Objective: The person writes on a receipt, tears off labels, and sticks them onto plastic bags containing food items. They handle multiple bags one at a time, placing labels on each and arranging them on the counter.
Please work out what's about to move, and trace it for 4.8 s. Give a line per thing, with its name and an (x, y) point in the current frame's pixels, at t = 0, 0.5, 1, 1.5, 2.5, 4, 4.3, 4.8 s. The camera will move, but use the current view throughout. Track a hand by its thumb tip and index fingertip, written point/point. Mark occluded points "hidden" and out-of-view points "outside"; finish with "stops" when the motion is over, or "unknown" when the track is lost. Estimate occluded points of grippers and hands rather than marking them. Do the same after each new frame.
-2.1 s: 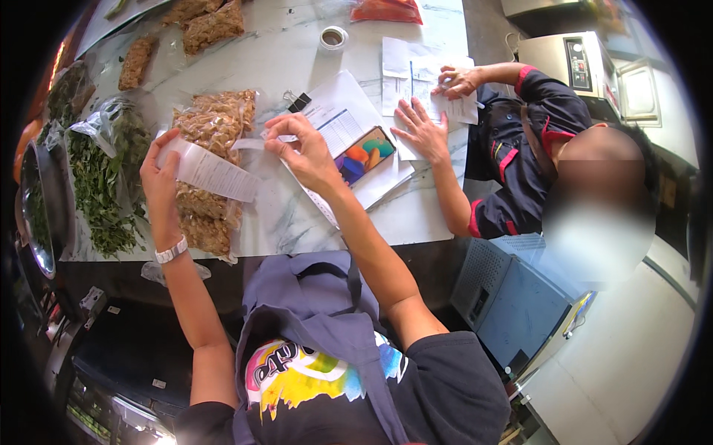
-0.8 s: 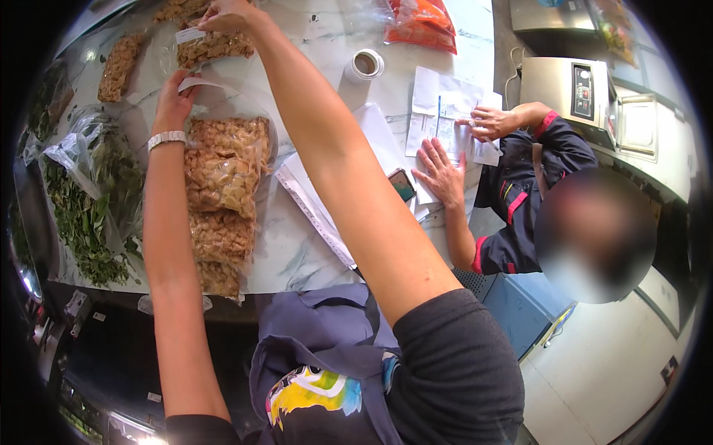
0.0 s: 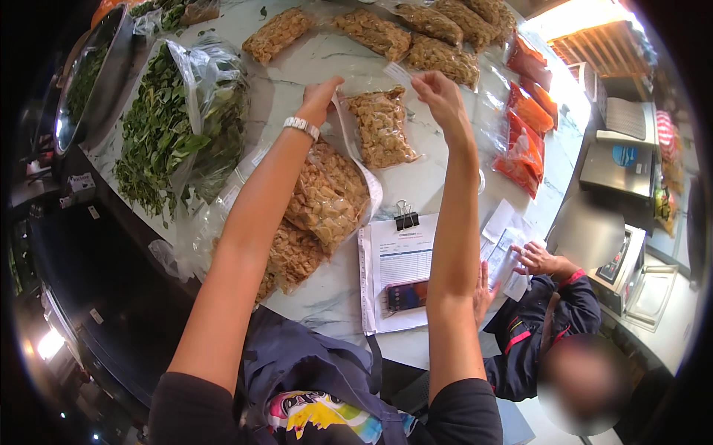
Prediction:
long white label strip: (354, 150) (346, 152) (342, 151) (342, 152) (155, 253) (321, 219) (348, 215) (285, 157)
clear bag of tan food pieces: (381, 126) (381, 126) (381, 126) (381, 126) (350, 126) (375, 135) stops
small white label: (399, 75) (367, 82) (369, 80) (368, 83) hidden hidden hidden hidden
left hand: (344, 78)/(340, 85) (346, 80)/(345, 79) (358, 78)/(353, 78) (358, 84)/(347, 78) (80, 233)/(69, 134) (335, 209)/(343, 173) (363, 193)/(375, 165) (286, 75)/(297, 67)
right hand: (411, 79)/(413, 82) (376, 79)/(380, 78) (382, 72)/(382, 73) (380, 77)/(387, 71) (368, 157)/(378, 102) (342, 233)/(352, 227) (365, 231)/(377, 227) (404, 255)/(416, 253)

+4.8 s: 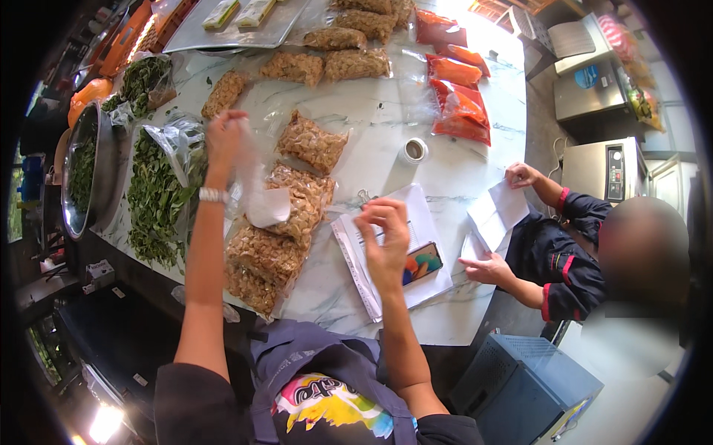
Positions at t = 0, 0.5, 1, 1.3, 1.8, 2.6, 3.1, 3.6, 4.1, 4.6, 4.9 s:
long white label strip: (256, 184) (219, 135) (234, 130) (256, 140) (377, 165) (352, 137) (350, 137) (353, 139) (353, 136) (301, 146) (295, 144)
narrow clear bag of tan food pieces: (224, 95) (232, 86) (237, 102) (256, 103) (385, 129) (390, 149) (390, 149) (390, 149) (390, 149) (376, 136) (385, 144)
small white label: (377, 228) (401, 237) (378, 230) (393, 227) (417, 224) (389, 105) (383, 106) (382, 108) (384, 106) hidden hidden
left hand: (237, 122)/(243, 114) (235, 112)/(213, 90) (240, 96)/(242, 106) (252, 96)/(269, 109) (403, 149)/(368, 133) (370, 105)/(365, 92) (372, 97)/(369, 101) (375, 110)/(370, 102) (373, 103)/(366, 95) (313, 97)/(307, 96) (305, 97)/(303, 103)
right hand: (355, 220)/(363, 214) (405, 247)/(408, 248) (385, 237)/(388, 238) (400, 238)/(401, 238) (426, 234)/(426, 232) (396, 106)/(401, 105) (389, 102)/(395, 102) (388, 103)/(394, 102) (399, 100)/(412, 94) (367, 141)/(392, 114) (356, 130)/(365, 102)

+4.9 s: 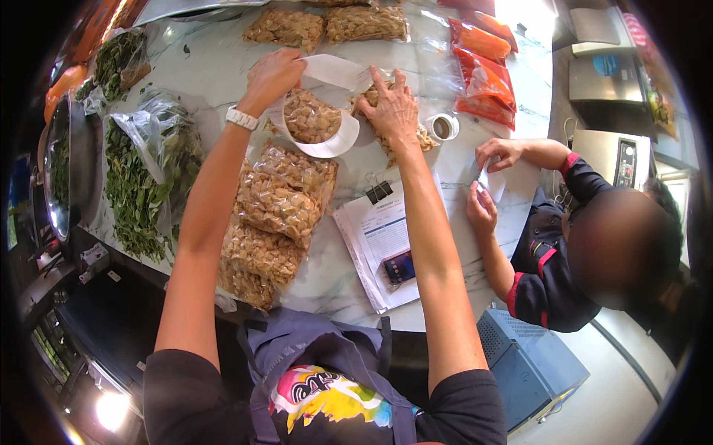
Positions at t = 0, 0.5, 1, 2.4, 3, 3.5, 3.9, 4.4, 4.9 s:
long white label strip: (287, 120) (316, 142) (270, 51) (327, 111) (179, 179) (131, 326) (139, 344) (152, 340) (182, 323)
narrow clear bag of tan food pieces: (394, 118) (394, 121) (389, 119) (392, 121) (389, 116) (320, 147) (295, 161) stops
left hand: (299, 64)/(296, 70) (328, 84)/(324, 77) (242, 48)/(250, 51) (364, 85)/(352, 78) (143, 158)/(141, 116) (114, 313)/(82, 276) (122, 332)/(88, 305) (149, 332)/(107, 288) (191, 323)/(163, 268)
right hand: (361, 102)/(373, 69) (360, 99)/(382, 68) (372, 89)/(390, 61) (382, 75)/(382, 65) (378, 136)/(399, 85) (304, 159)/(313, 90) (397, 170)/(426, 141) (551, 306)/(605, 267) (292, 328)/(284, 287)

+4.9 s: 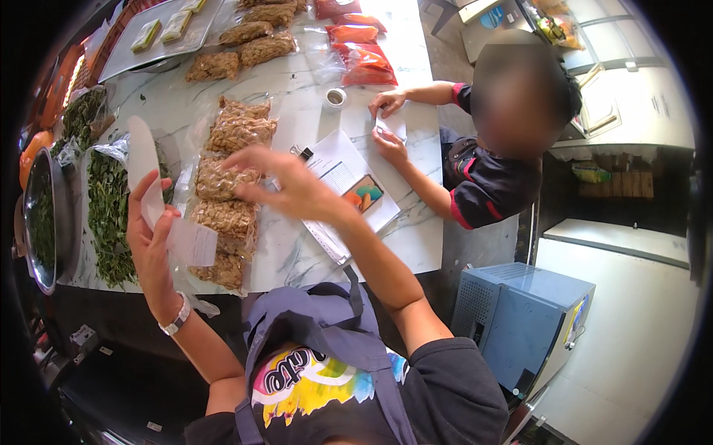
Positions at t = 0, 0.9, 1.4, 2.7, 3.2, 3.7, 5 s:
long white label strip: (162, 217) (255, 169) (243, 167) (227, 162) (188, 147) (225, 120) (195, 143)
clear bag of tan food pieces: (213, 66) (213, 66) (213, 66) (213, 66) (213, 66) (211, 69) (231, 91)
small white label: hidden hidden hidden (245, 169) (280, 152) (244, 61) (198, 79)
left hand: (169, 211)/(155, 171) (234, 166)/(235, 147) (240, 160)/(230, 134) (215, 155)/(214, 143) (175, 103)/(173, 109) (212, 67)/(213, 75) (169, 105)/(168, 102)
right hand: (238, 186)/(231, 159) (271, 179)/(278, 151) (268, 180)/(264, 154) (252, 170)/(253, 166) (290, 157)/(290, 160) (251, 55)/(247, 59) (202, 72)/(205, 71)

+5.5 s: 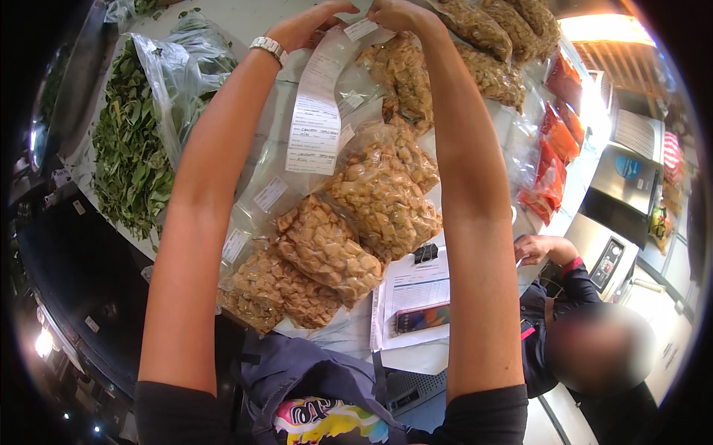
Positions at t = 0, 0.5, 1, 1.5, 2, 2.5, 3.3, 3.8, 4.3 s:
long white label strip: (317, 100) (299, 104) (304, 92) (277, 111) (62, 199) (99, 383) outside (305, 439) (337, 405)
clear bag of tan food pieces: (399, 73) (399, 73) (399, 73) (399, 72) (397, 63) (449, 87) (354, 241) (369, 251) (369, 251)
small white label: (360, 29) (350, 29) (360, 34) (297, 182) stops
left hand: (344, 22)/(350, 21) (345, 33)/(344, 35) (359, 32)/(349, 38) (322, 24)/(313, 17) unknown
right hand: (376, 23)/(379, 26) (370, 20)/(374, 22) (373, 19)/(374, 11) (396, 68)/(424, 45) (401, 96)/(423, 48) (450, 115)/(479, 68) (375, 280)/(409, 234) (334, 434)/(338, 443) (352, 413)/(353, 422)

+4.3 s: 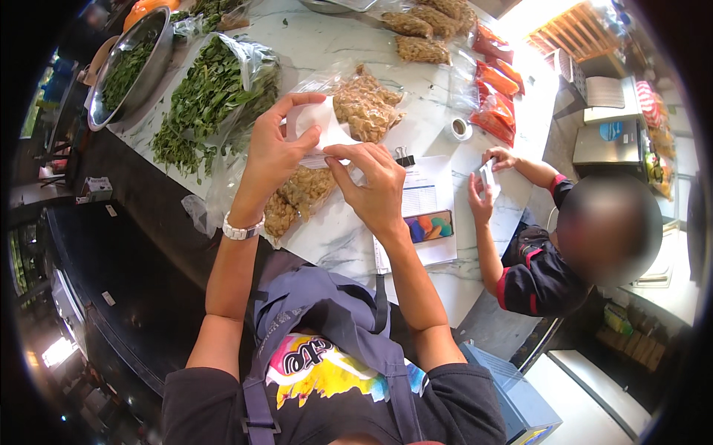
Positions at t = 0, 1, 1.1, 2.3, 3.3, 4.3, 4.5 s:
long white label strip: (320, 128) (283, 130) (287, 132) (405, 89) (400, 94) (399, 80) (385, 51)
clear bag of tan food pieces: (423, 50) (423, 50) (423, 50) (428, 88) (423, 91) (424, 88) (406, 97)
small white label: (332, 154) (420, 48) (415, 46) (427, 52) (417, 61) hidden hidden
left hand: (318, 130)/(322, 100) (284, 152)/(292, 139) (291, 156)/(300, 143) (391, 65)/(387, 63) (400, 67)/(407, 50) (380, 49)/(382, 37) outside
right hand: (332, 159)/(331, 150) (422, 45)/(424, 45) (421, 42)/(422, 42) (433, 50)/(434, 53) (424, 57)/(430, 59) (418, 77)/(443, 69) (410, 92)/(441, 72)

